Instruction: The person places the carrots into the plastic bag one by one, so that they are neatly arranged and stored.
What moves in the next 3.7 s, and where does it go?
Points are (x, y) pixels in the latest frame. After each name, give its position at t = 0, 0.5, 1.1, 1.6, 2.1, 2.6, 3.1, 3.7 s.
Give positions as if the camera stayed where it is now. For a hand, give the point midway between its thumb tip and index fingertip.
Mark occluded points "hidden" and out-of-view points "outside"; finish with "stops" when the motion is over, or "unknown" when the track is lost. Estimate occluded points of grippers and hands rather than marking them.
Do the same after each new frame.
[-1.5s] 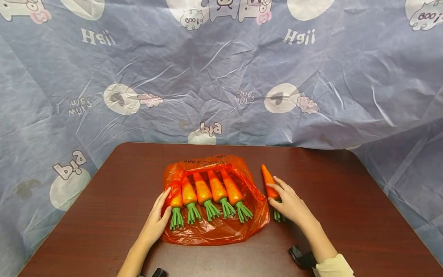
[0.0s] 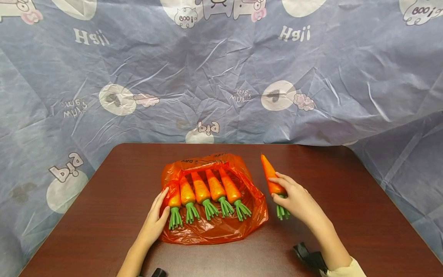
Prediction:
orange toy carrot with green top: (274, 182) (265, 187) (247, 201) (234, 202) (227, 192) (225, 184) (227, 183) (229, 184)
right hand: (277, 187) (268, 194) (251, 209) (237, 209) (228, 196) (225, 189) (228, 191) (228, 193)

